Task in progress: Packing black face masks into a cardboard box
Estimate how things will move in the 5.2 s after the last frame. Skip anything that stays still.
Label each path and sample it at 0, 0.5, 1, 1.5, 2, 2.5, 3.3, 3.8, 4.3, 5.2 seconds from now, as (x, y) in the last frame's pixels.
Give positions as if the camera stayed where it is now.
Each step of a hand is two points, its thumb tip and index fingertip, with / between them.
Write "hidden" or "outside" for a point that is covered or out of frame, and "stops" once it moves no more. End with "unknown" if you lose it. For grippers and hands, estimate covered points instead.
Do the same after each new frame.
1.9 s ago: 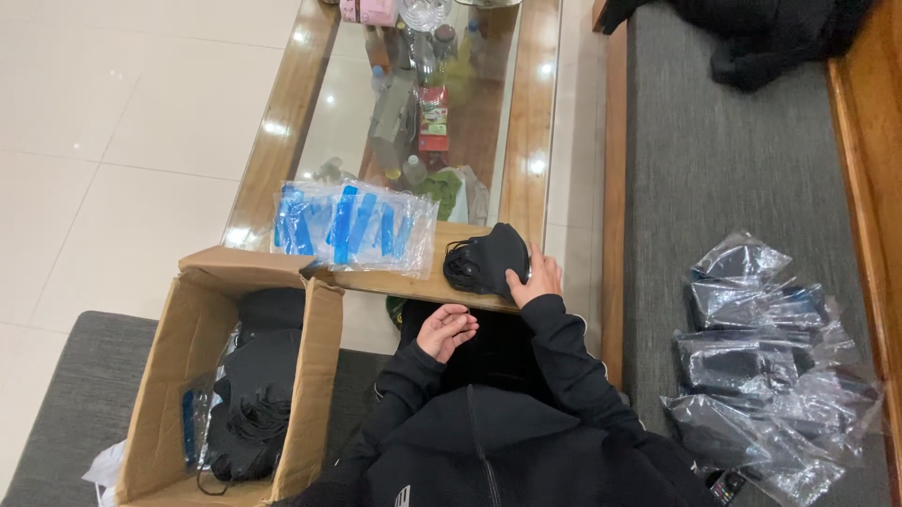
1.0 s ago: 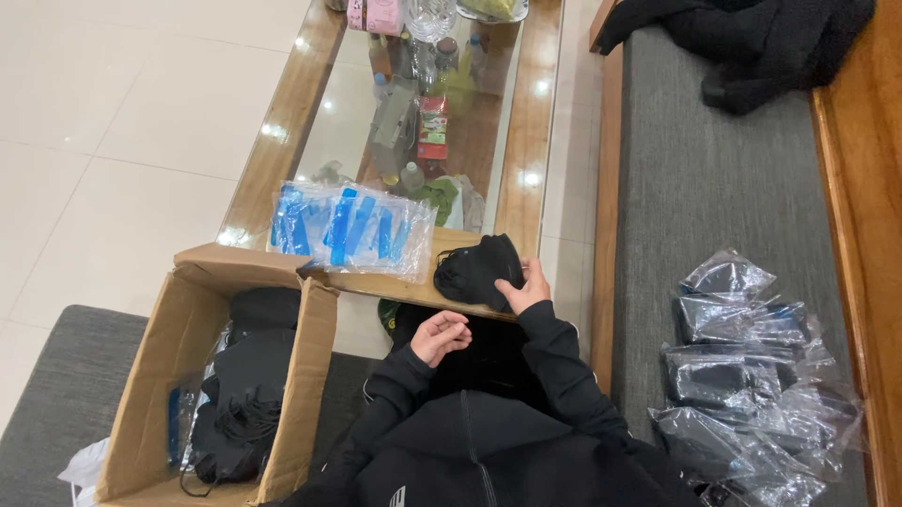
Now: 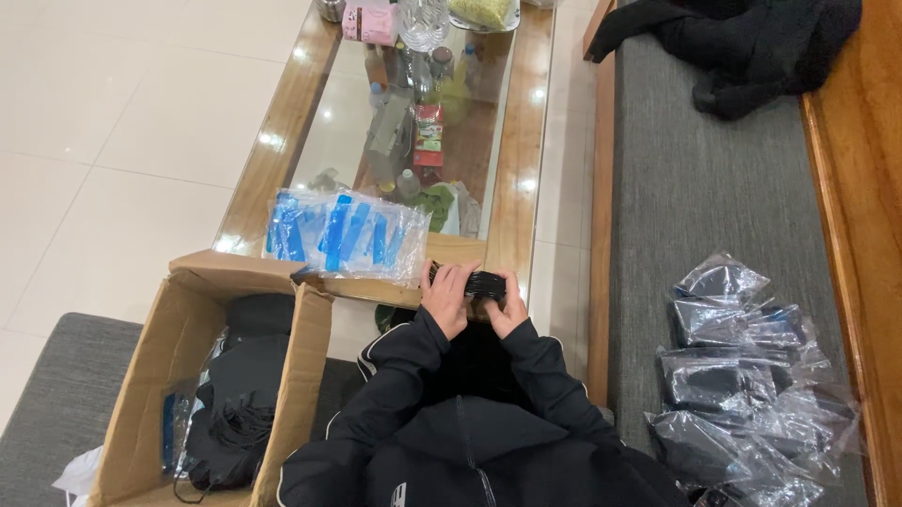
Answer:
stack of black face masks: (475, 283) (476, 288) (475, 287) (476, 290) (477, 291) (476, 290) (473, 274) (467, 293) (468, 291) (492, 272)
left hand: (469, 295)/(479, 262) (470, 300)/(477, 267) (467, 304)/(476, 264) (464, 303)/(479, 268) (464, 305)/(479, 269) (461, 304)/(477, 267) (483, 303)/(431, 264) (464, 287)/(459, 276) (449, 280)/(468, 282) (442, 279)/(429, 257)
right hand: (485, 298)/(491, 273) (487, 298)/(493, 275) (487, 300)/(493, 277) (483, 299)/(489, 277) (484, 301)/(490, 278) (485, 299)/(489, 277) (486, 294)/(498, 276) (474, 306)/(481, 288) (467, 305)/(481, 270) (492, 275)/(504, 269)

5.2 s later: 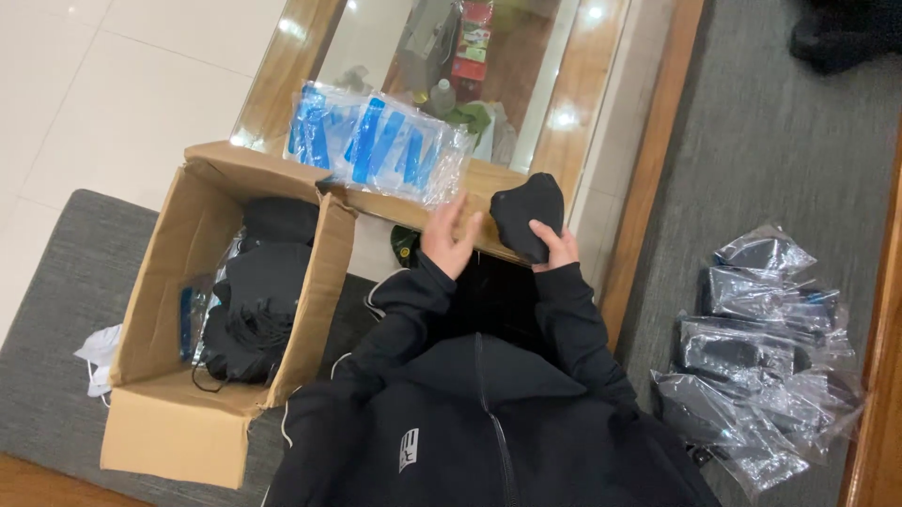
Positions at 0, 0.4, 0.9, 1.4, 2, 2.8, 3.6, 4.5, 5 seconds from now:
stack of black face masks: (528, 215) (527, 221) (526, 224) (525, 223) (526, 219) (464, 202) (477, 192) (485, 192) (467, 202)
clear plastic bag with blue strip: hidden hidden hidden hidden (415, 158) (413, 162) (424, 159) (461, 150) (443, 174)
left hand: (476, 215)/(464, 189) (433, 191)/(422, 174) (418, 182)/(416, 179) (407, 187)/(420, 171) (411, 187)/(419, 177) (432, 195)/(444, 173) (442, 206)/(457, 182) (467, 216)/(406, 180) (450, 199)/(440, 187)
right hand: (529, 218)/(542, 214) (528, 223)/(540, 220) (527, 225)/(540, 222) (527, 224)/(541, 223) (528, 221)/(541, 215) (450, 200)/(467, 173) (470, 189)/(486, 163) (496, 182)/(504, 173) (471, 182)/(474, 182)

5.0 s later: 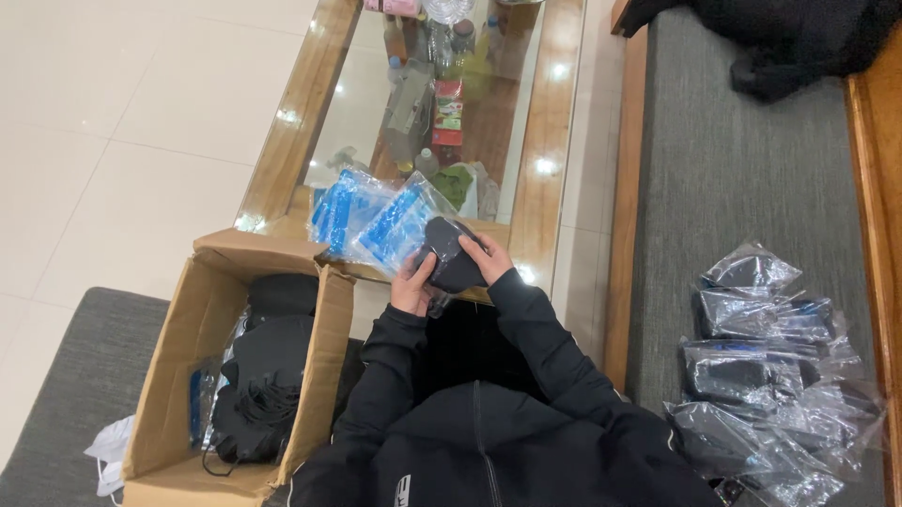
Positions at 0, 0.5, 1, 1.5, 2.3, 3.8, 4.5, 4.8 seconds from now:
stack of black face masks: (452, 255) (452, 241) (509, 227) (505, 252) (476, 248) (522, 251) (542, 258) (552, 264)
clear plastic bag with blue strip: (427, 232) (430, 218) (495, 188) (486, 223) (486, 243) (521, 245) (541, 251) (550, 258)
left hand: (436, 254)/(426, 244) (391, 242)/(402, 243) (381, 241)/(389, 234) (419, 246)/(399, 223) (489, 275)/(481, 257) (475, 264)/(441, 230) outside outside
right hand: (453, 237)/(457, 236) (455, 236)/(469, 223) (519, 219)/(527, 217) (506, 245)/(517, 243) (491, 264)/(504, 246) (520, 262)/(555, 231) (548, 269)/(564, 250) (558, 277)/(575, 260)

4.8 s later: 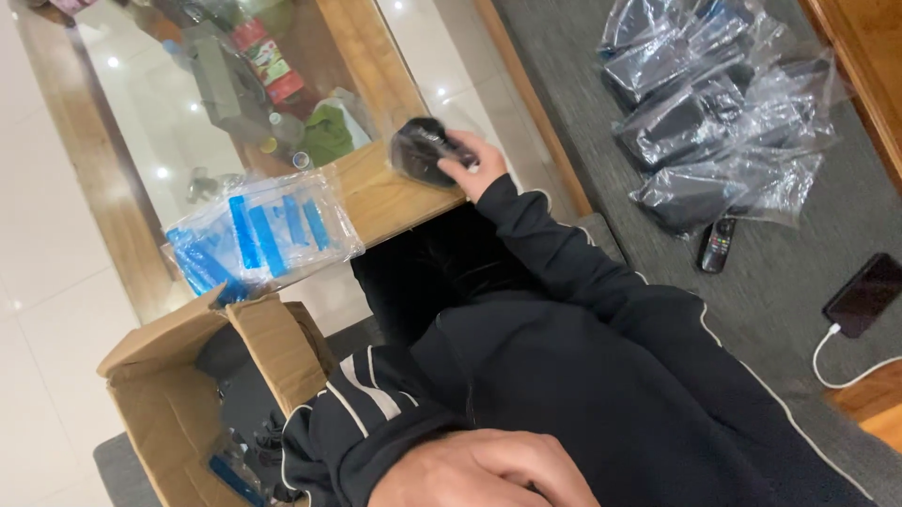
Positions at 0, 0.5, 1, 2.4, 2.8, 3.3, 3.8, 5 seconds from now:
stack of black face masks: (428, 152) (622, 134) (640, 149) (652, 139) stops
clear plastic bag with blue strip: (427, 146) (619, 130) (646, 147) (663, 131) stops
stack of black face masks: hidden hidden hidden (149, 494) (241, 414) (241, 401) (150, 451) (362, 195)
left hand: outside outside outside/(496, 497) outside (217, 420)/(184, 437) (228, 402)/(186, 421) (147, 463)/(117, 495) (357, 218)/(327, 173)
right hand: (441, 161)/(446, 132) (613, 140)/(636, 128) (646, 152)/(674, 138) (375, 255)/(353, 216) (387, 246)/(350, 219) (387, 241)/(349, 215) (387, 246)/(355, 215) (356, 211)/(355, 170)

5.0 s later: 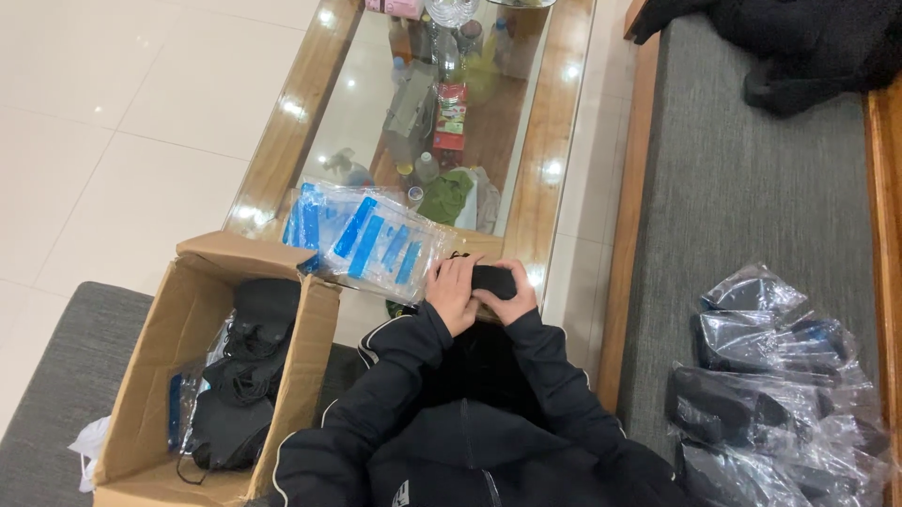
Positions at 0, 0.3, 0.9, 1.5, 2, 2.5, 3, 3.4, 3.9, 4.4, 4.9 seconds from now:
pile of clear bags with blue strips: (368, 237) (368, 237) (368, 234) (355, 230) (347, 226) stops
stack of black face masks: (481, 279) (480, 277) (486, 274) (485, 273) (479, 275) (483, 269) (496, 269) (512, 272) (468, 294) (454, 297) (442, 312)
left hand: (472, 298)/(482, 254) (457, 292)/(479, 251) (430, 270)/(427, 251) (410, 255)/(397, 231) (491, 302)/(486, 274) (486, 285)/(470, 258) (458, 291)/(428, 255) (442, 281)/(418, 253) (477, 317)/(474, 296) (471, 309)/(470, 298) (457, 329)/(451, 312)
right hand: (473, 291)/(494, 261) (473, 301)/(496, 259) (477, 280)/(501, 261) (480, 281)/(505, 265) (477, 284)/(505, 268) (479, 281)/(503, 263) (496, 271)/(509, 269) (513, 268)/(523, 275) (463, 290)/(484, 294) (483, 314)/(497, 280) (463, 336)/(467, 326)

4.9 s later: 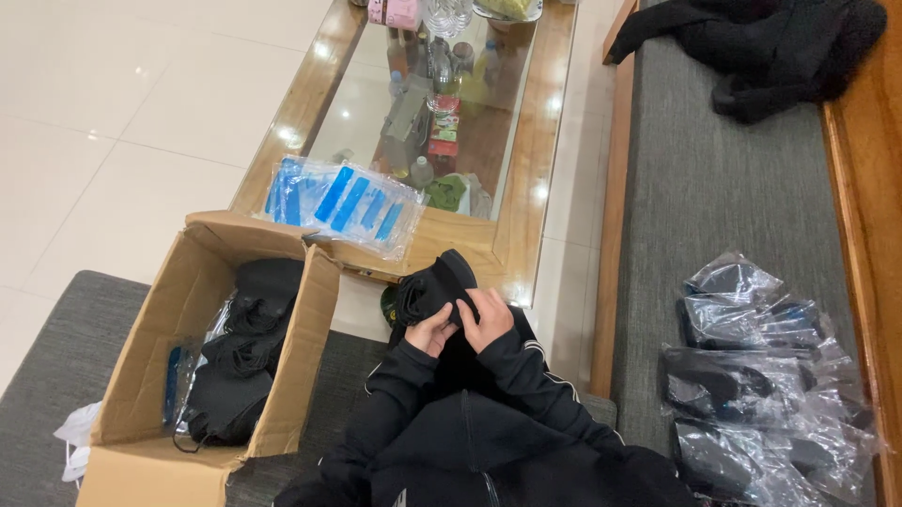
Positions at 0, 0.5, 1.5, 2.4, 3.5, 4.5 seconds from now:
single black face mask: hidden (479, 256) (495, 247) stops
single black face mask: hidden hidden hidden hidden (456, 277) (472, 265)
right hand: (457, 301)/(461, 293) (488, 268)/(495, 271) (484, 279)/(485, 265) (464, 291)/(474, 287) (473, 283)/(482, 274) (491, 274)/(494, 273)

